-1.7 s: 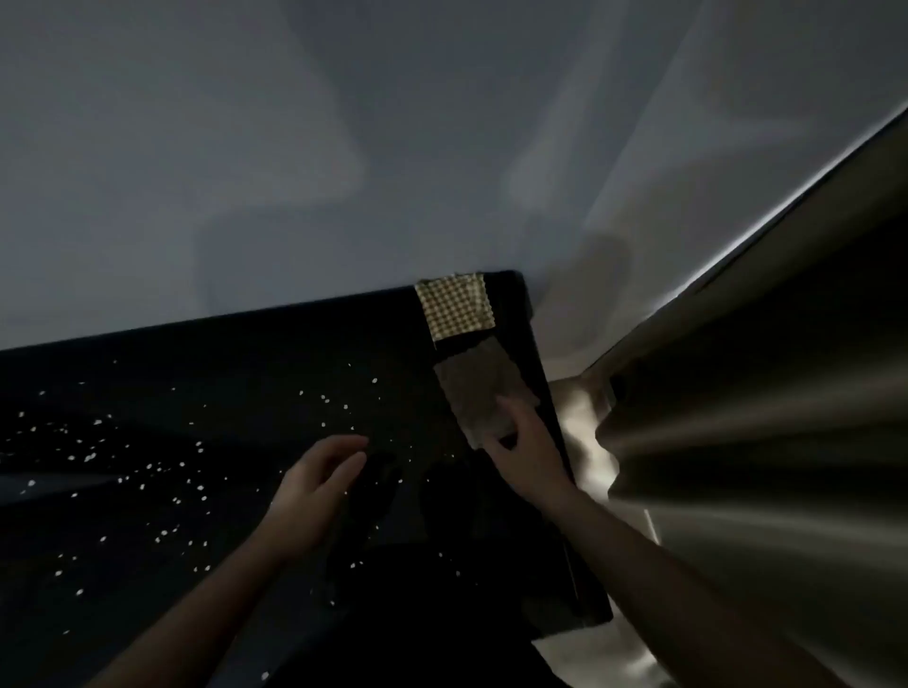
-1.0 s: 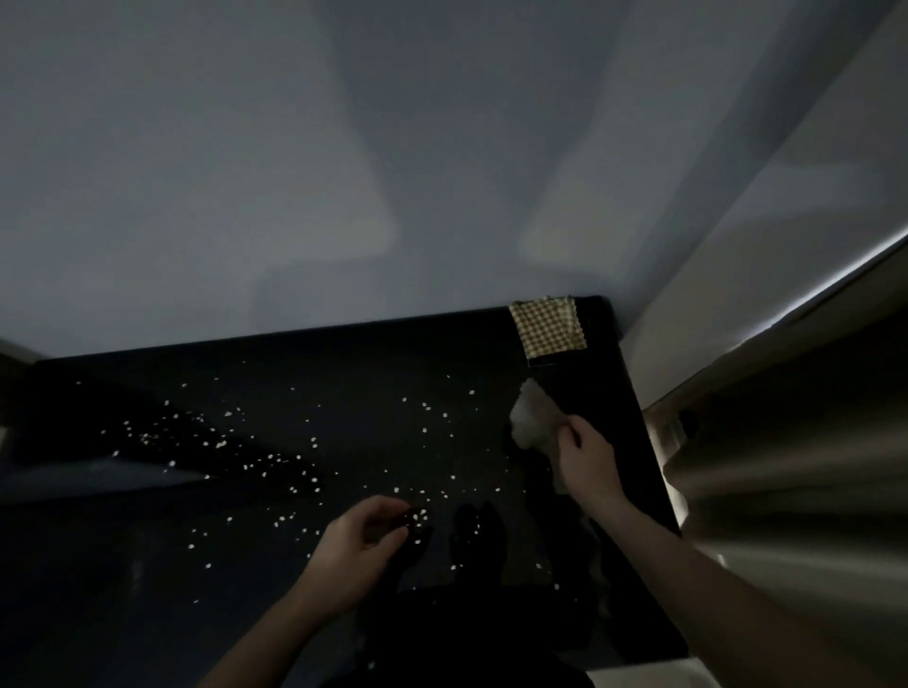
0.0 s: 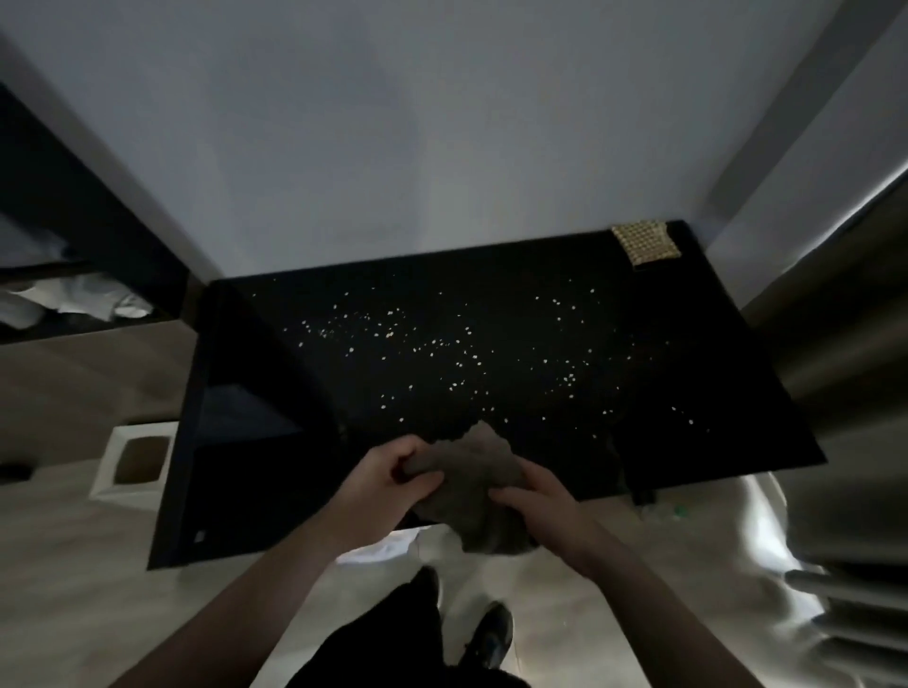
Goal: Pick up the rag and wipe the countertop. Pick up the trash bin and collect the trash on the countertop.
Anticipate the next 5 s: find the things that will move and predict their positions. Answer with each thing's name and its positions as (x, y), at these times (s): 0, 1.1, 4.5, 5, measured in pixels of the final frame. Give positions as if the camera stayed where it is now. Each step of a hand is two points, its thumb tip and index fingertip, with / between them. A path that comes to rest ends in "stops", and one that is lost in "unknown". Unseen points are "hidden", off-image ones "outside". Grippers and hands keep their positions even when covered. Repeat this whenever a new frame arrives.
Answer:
gray rag: (471, 485) (149, 466) (253, 441) (347, 382)
black square trash bin: hidden (87, 468) (112, 461) (115, 464)
left hand: (437, 478)/(441, 474) (57, 496)/(53, 485) (42, 482)/(45, 487) unknown
right hand: (495, 495)/(477, 469) (165, 460)/(149, 454) (242, 465)/(253, 447) (341, 404)/(357, 389)

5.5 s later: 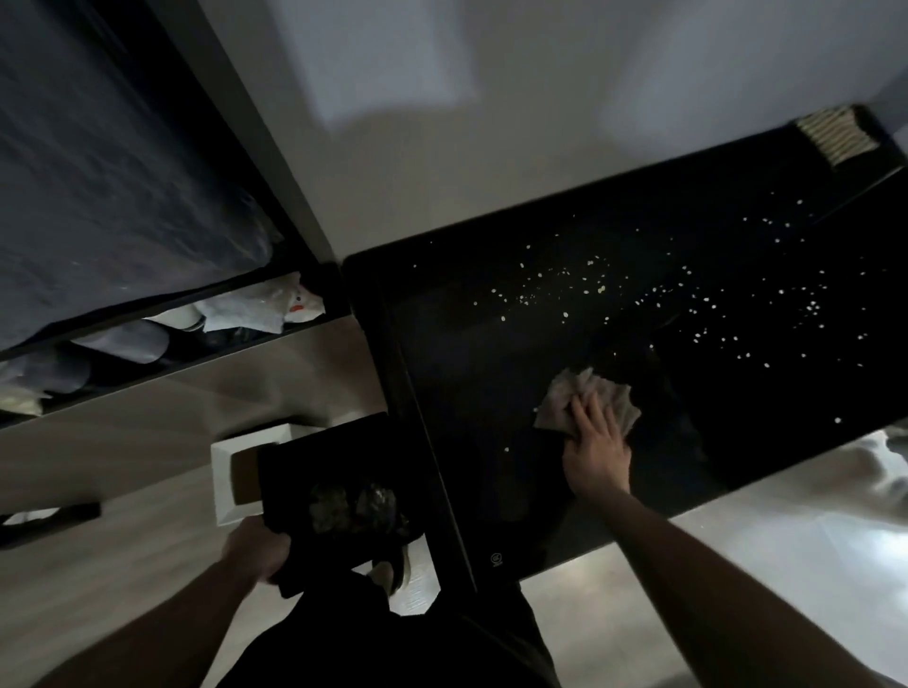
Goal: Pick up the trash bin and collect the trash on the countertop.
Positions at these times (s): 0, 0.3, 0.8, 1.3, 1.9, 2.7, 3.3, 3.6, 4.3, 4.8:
gray rag: (585, 403) (448, 461) (522, 425) (461, 418) (509, 372) (400, 414) (569, 277) (448, 338) (479, 248) (400, 293)
black square trash bin: (338, 501) (349, 500) (341, 496) (347, 485) (339, 460) (349, 445) (350, 444) (351, 442) (350, 434) (351, 434)
left hand: (278, 543)/(281, 548) (291, 535)/(292, 544) (287, 527)/(289, 536) (289, 518)/(293, 524) (287, 491)/(290, 502) (300, 468)/(305, 476) (301, 471)/(308, 474) (305, 470)/(311, 475) (301, 464)/(310, 466) (306, 463)/(311, 465)
right hand: (572, 437)/(579, 396) (452, 502)/(438, 457) (530, 449)/(525, 428) (452, 456)/(448, 416) (518, 395)/(514, 374) (431, 430)/(410, 404) (542, 308)/(551, 275) (454, 378)/(435, 342) (491, 279)/(485, 250) (413, 326)/(396, 304)

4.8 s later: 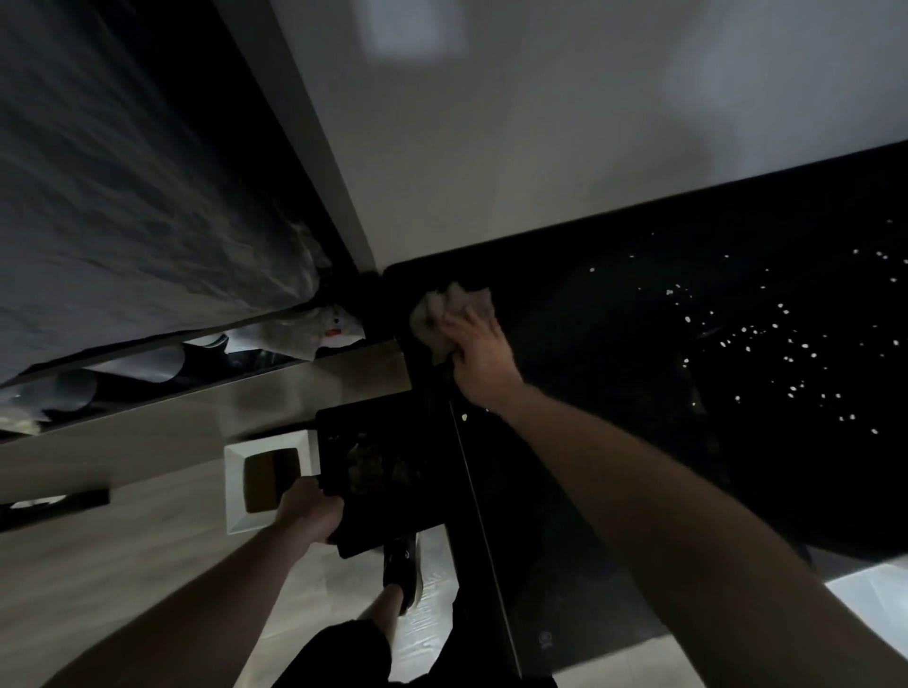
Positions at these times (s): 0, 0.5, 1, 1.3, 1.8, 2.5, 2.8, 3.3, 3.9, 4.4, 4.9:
gray rag: (450, 316) (491, 391) (553, 395) (396, 524) (635, 477) (512, 491) (409, 573) (623, 551) (507, 655) outside outside
black square trash bin: (382, 471) (388, 472) (390, 484) (387, 492) (382, 527) (389, 548) (376, 562) (393, 579) (373, 613) outside outside
left hand: (331, 504)/(336, 506) (329, 505)/(336, 510) (336, 516)/(344, 515) (337, 523)/(343, 526) (317, 555)/(327, 564) (328, 578)/(330, 589) (320, 593)/(324, 600) (322, 613)/(329, 614) (297, 645)/(302, 649) outside outside
right hand: (463, 356)/(443, 328) (522, 426)/(506, 389) (544, 445)/(537, 405) (431, 548)/(404, 503) (649, 513)/(643, 468) (506, 527)/(506, 475) (445, 594)/(425, 549) (623, 592)/(621, 550) outside/(532, 651) outside outside

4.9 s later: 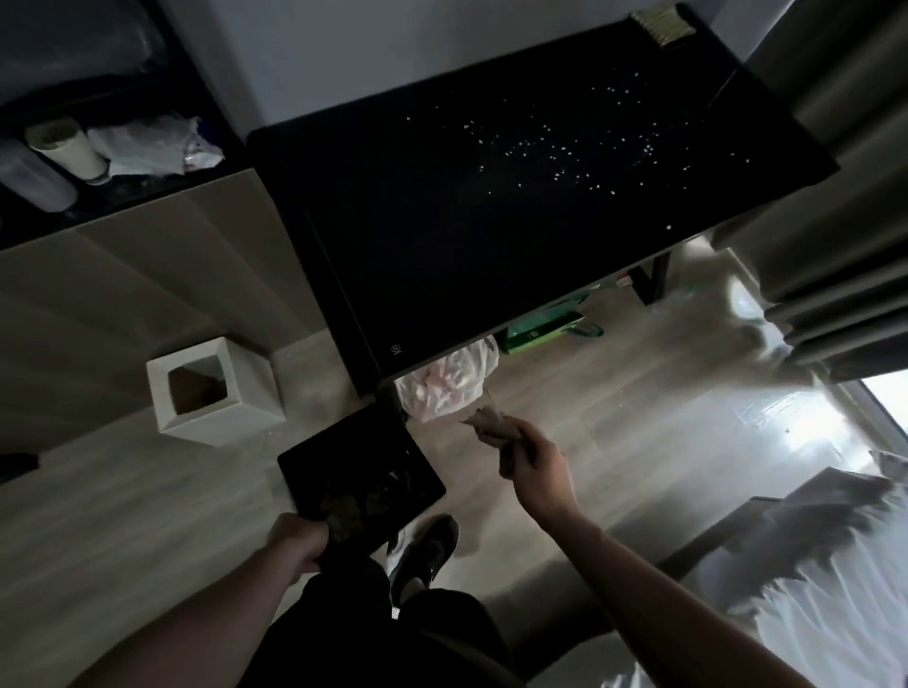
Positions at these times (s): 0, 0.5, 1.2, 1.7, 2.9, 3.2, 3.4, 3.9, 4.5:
gray rag: (492, 426) (519, 375) (605, 273) (700, 208) (628, 212) (607, 137) (598, 165) (602, 244) (554, 145)
black square trash bin: (362, 479) (445, 458) (515, 412) (562, 378) (606, 328) (602, 332) (600, 334) (605, 323) (596, 330)
left hand: (327, 542)/(322, 545) (389, 479)/(391, 484) (478, 450)/(471, 453) (530, 419)/(530, 429) (600, 363)/(599, 369) (591, 366)/(587, 372) (587, 366)/(583, 371) (590, 356)/(594, 356) (584, 362)/(583, 370)
right hand: (518, 442)/(498, 421) (543, 389)/(525, 370) (632, 280)/(615, 268) (728, 218)/(713, 202) (650, 208)/(630, 193) (625, 136)/(608, 128) (604, 186)/(586, 171) (622, 233)/(600, 229) (563, 164)/(542, 146)

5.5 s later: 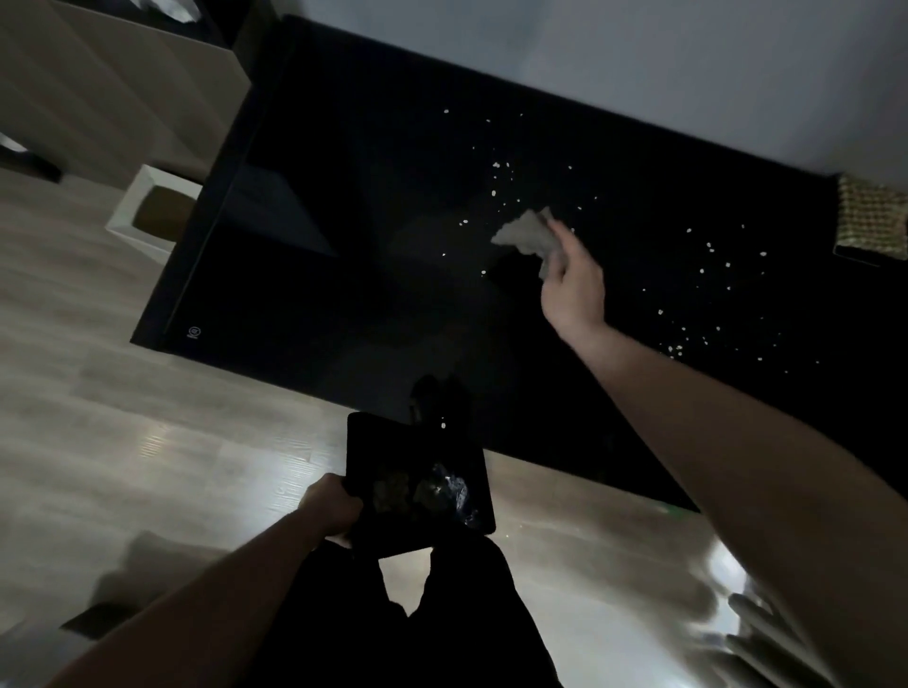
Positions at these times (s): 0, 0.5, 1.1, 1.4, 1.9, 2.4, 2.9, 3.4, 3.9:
gray rag: (529, 237) (460, 309) (459, 284) (452, 200) (394, 398) (456, 342) (531, 161) (438, 250) (378, 426)
black square trash bin: (418, 482) (407, 482) (385, 473) (387, 476) (371, 471) (356, 468) (371, 464) (380, 463) (352, 468)
left hand: (353, 506)/(358, 506) (338, 496)/(345, 493) (316, 482)/(321, 490) (319, 483)/(327, 484) (303, 478)/(318, 481) (289, 466)/(299, 477) (297, 477)/(308, 475) (310, 484)/(318, 481) (284, 485)/(298, 488)
right hand: (553, 253)/(553, 217) (481, 340)/(461, 311) (489, 309)/(477, 272) (469, 219)/(465, 185) (411, 431)/(383, 395) (480, 372)/(470, 335) (542, 185)/(540, 149) (462, 281)/(442, 258) (415, 434)/(382, 406)

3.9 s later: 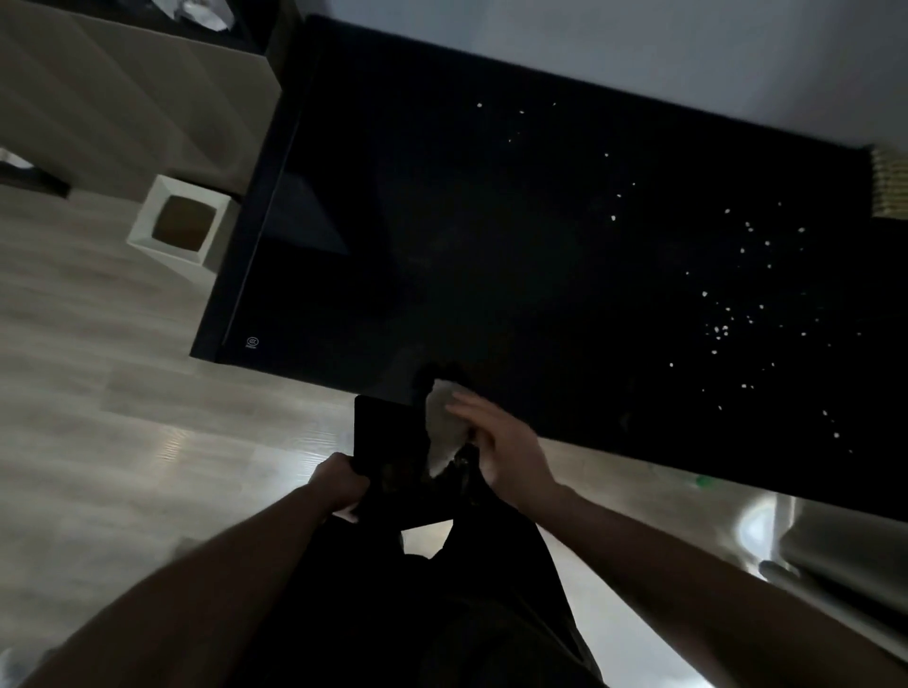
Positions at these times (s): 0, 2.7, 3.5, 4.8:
gray rag: (447, 423) (457, 118) (436, 294) (416, 427)
black square trash bin: (414, 465) hidden (419, 455) (396, 457)
right hand: (482, 429)/(450, 404) (478, 135)/(457, 110) (472, 311)/(439, 278) (451, 452)/(416, 416)

